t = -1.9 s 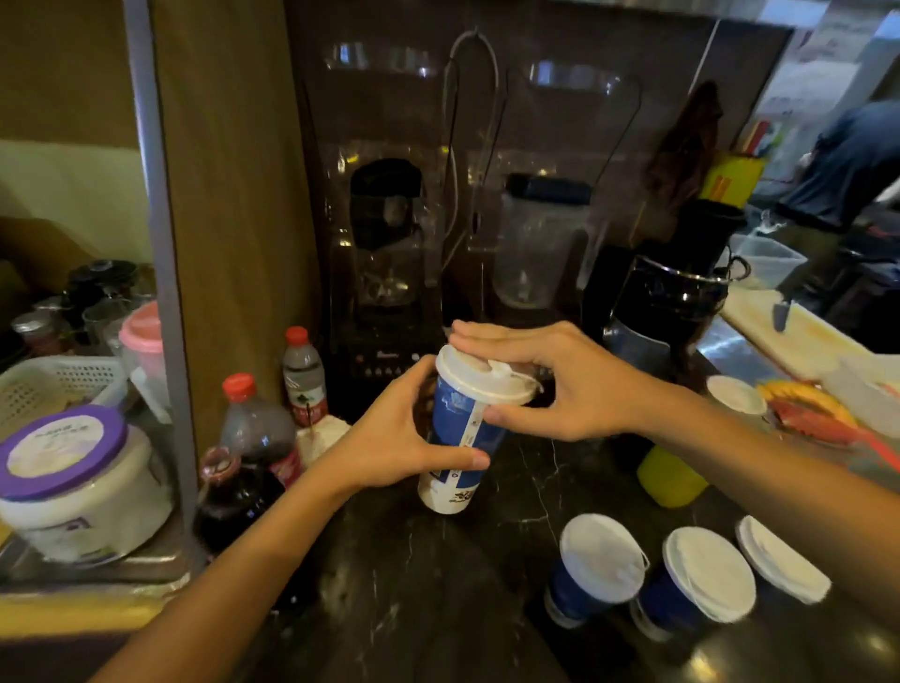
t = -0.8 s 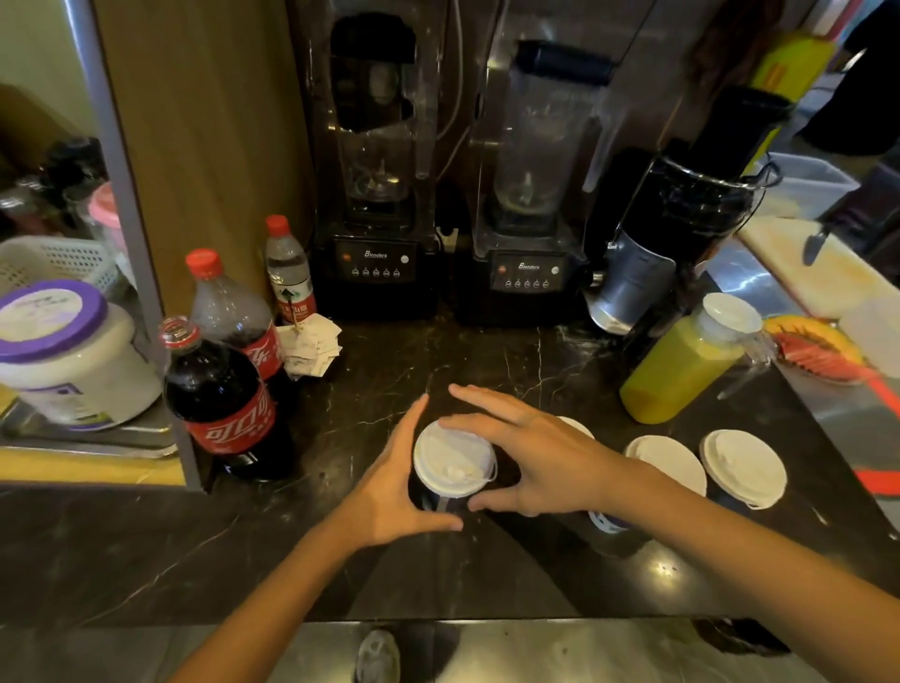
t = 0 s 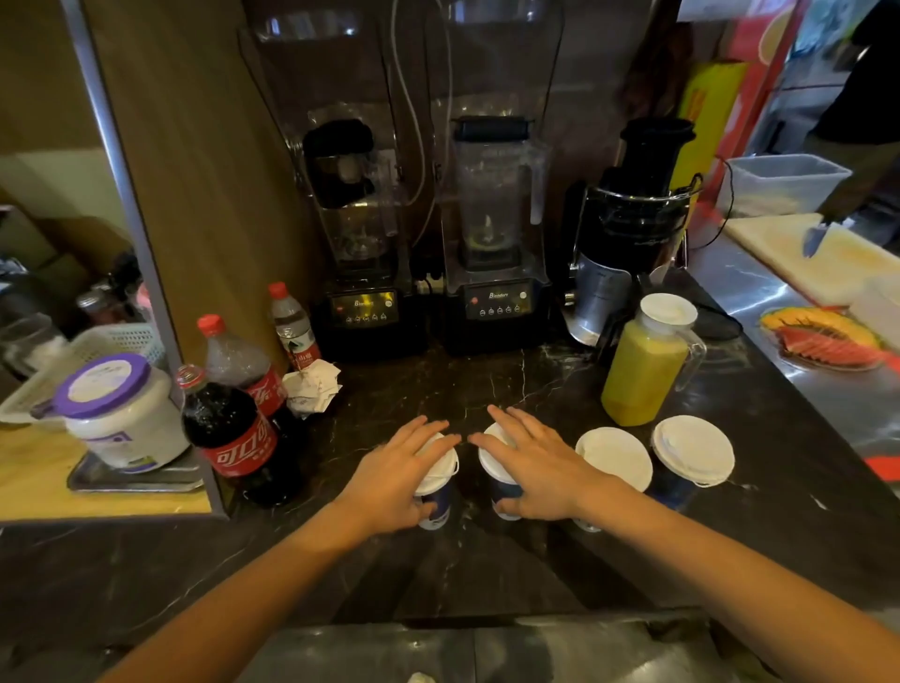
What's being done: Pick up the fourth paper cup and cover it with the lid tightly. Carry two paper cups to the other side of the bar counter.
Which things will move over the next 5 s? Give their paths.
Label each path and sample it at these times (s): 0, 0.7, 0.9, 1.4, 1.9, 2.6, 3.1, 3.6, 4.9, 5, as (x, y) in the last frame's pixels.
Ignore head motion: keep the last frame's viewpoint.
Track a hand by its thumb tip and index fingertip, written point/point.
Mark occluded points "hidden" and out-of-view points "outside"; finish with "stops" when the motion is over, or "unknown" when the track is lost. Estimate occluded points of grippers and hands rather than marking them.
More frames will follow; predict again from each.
blue paper cup with white lid: (436, 482) (435, 479) (435, 481) (432, 493) (468, 581) outside outside outside hidden hidden
blue paper cup with white lid: (501, 473) (505, 470) (503, 472) (490, 492) (542, 630) outside outside outside hidden hidden
left hand: (440, 502)/(457, 426) (433, 505)/(462, 442) (435, 504)/(464, 442) (432, 516)/(466, 455) (459, 631)/(517, 560) outside outside outside unknown
right hand: (495, 502)/(470, 427) (512, 499)/(476, 433) (509, 497)/(477, 432) (488, 519)/(477, 443) (510, 668)/(546, 563) outside outside outside unknown

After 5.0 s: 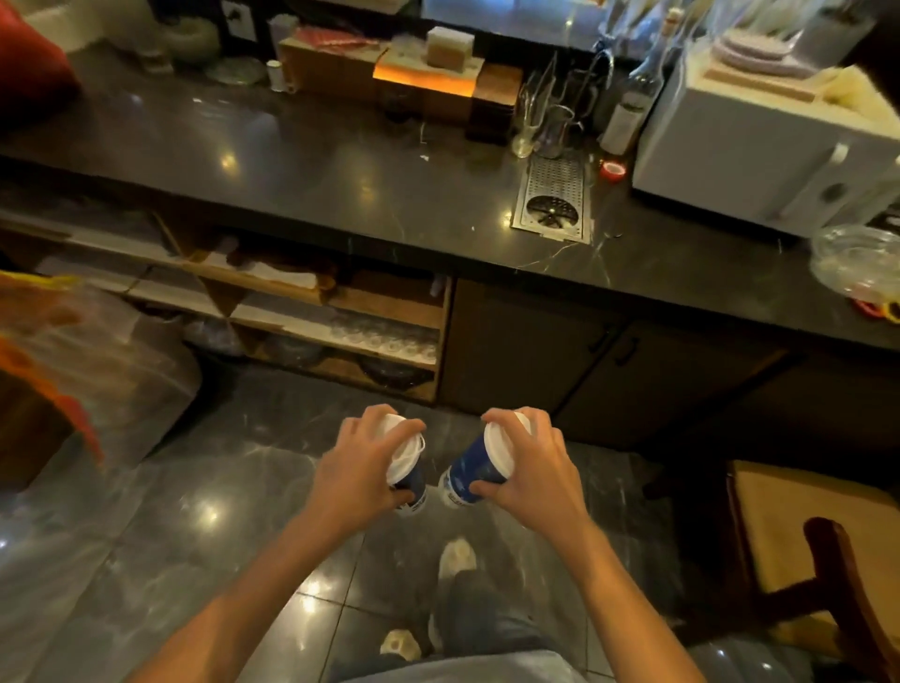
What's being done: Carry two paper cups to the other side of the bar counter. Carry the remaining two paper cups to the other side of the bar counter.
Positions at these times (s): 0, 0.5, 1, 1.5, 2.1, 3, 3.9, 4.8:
blue paper cup with white lid: (406, 465) (438, 287) (449, 142) (441, 91) (439, 96) (437, 79) hidden hidden
blue paper cup with white lid: (480, 460) (491, 316) (508, 190) (491, 129) (484, 136) (492, 135) (492, 135) hidden
left hand: (417, 495)/(423, 422) (440, 325)/(452, 260) (448, 178)/(466, 123) (437, 122)/(460, 80) (438, 119)/(460, 88) (473, 75)/(490, 45) (601, 218)/(636, 218) (634, 572)/(685, 623)
right hand: (473, 488)/(484, 418) (483, 326)/(502, 267) (501, 192)/(511, 137) (483, 130)/(485, 81) (477, 131)/(479, 93) (482, 90)/(501, 60) (612, 260)/(658, 258) (600, 642)/outside

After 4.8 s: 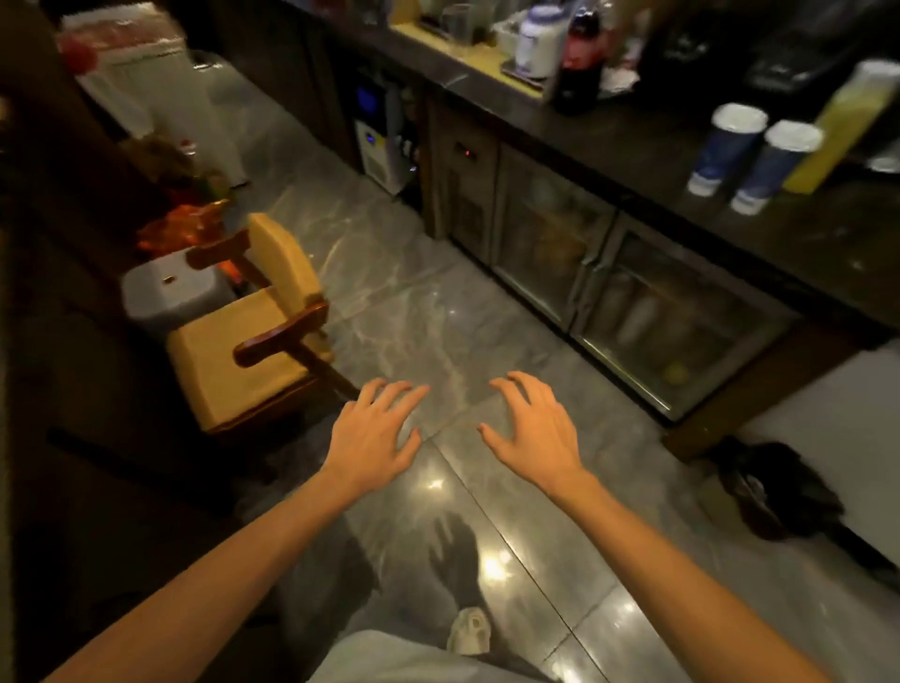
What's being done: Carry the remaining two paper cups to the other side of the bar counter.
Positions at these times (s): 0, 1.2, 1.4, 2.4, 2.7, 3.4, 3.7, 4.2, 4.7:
blue paper cup with white lid: (727, 148) (727, 148) (727, 148) (723, 144) (728, 149) (786, 183) (807, 215) (821, 310) (774, 435)
blue paper cup with white lid: (775, 166) (775, 166) (775, 166) (757, 164) (760, 164) (810, 208) (818, 244) (800, 344) (714, 451)
left hand: (418, 436)/(420, 393) (631, 183)/(648, 160) (667, 141)/(693, 112) (715, 156)/(767, 107) (723, 150)/(774, 113) (768, 173)/(834, 166) (792, 205)/(871, 208) (797, 295)/(877, 321) (748, 403)/(799, 465)
right hand: (478, 428)/(493, 384) (702, 193)/(726, 170) (733, 165)/(760, 136) (742, 160)/(759, 121) (742, 159)/(768, 123) (789, 191)/(847, 166) (794, 227)/(865, 211) (780, 319)/(863, 334) (711, 428)/(769, 481)

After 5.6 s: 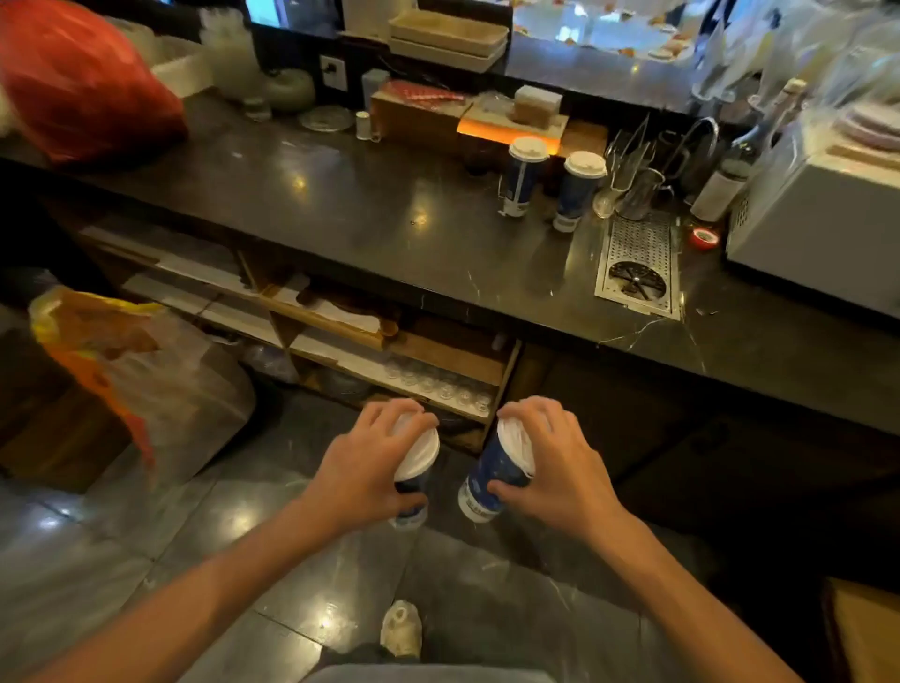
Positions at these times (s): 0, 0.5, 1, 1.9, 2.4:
blue paper cup with white lid: (413, 469) (474, 286) (521, 198) (517, 187) (520, 165)
blue paper cup with white lid: (498, 469) (538, 301) (573, 212) (567, 194) (569, 173)
left hand: (427, 501)/(435, 417) (479, 314)/(491, 255) (520, 224)/(534, 178) (513, 213)/(537, 171) (529, 187)/(552, 140)
right hand: (488, 485)/(495, 411) (530, 321)/(542, 265) (565, 227)/(574, 190) (551, 211)/(561, 171) (549, 165)/(566, 137)

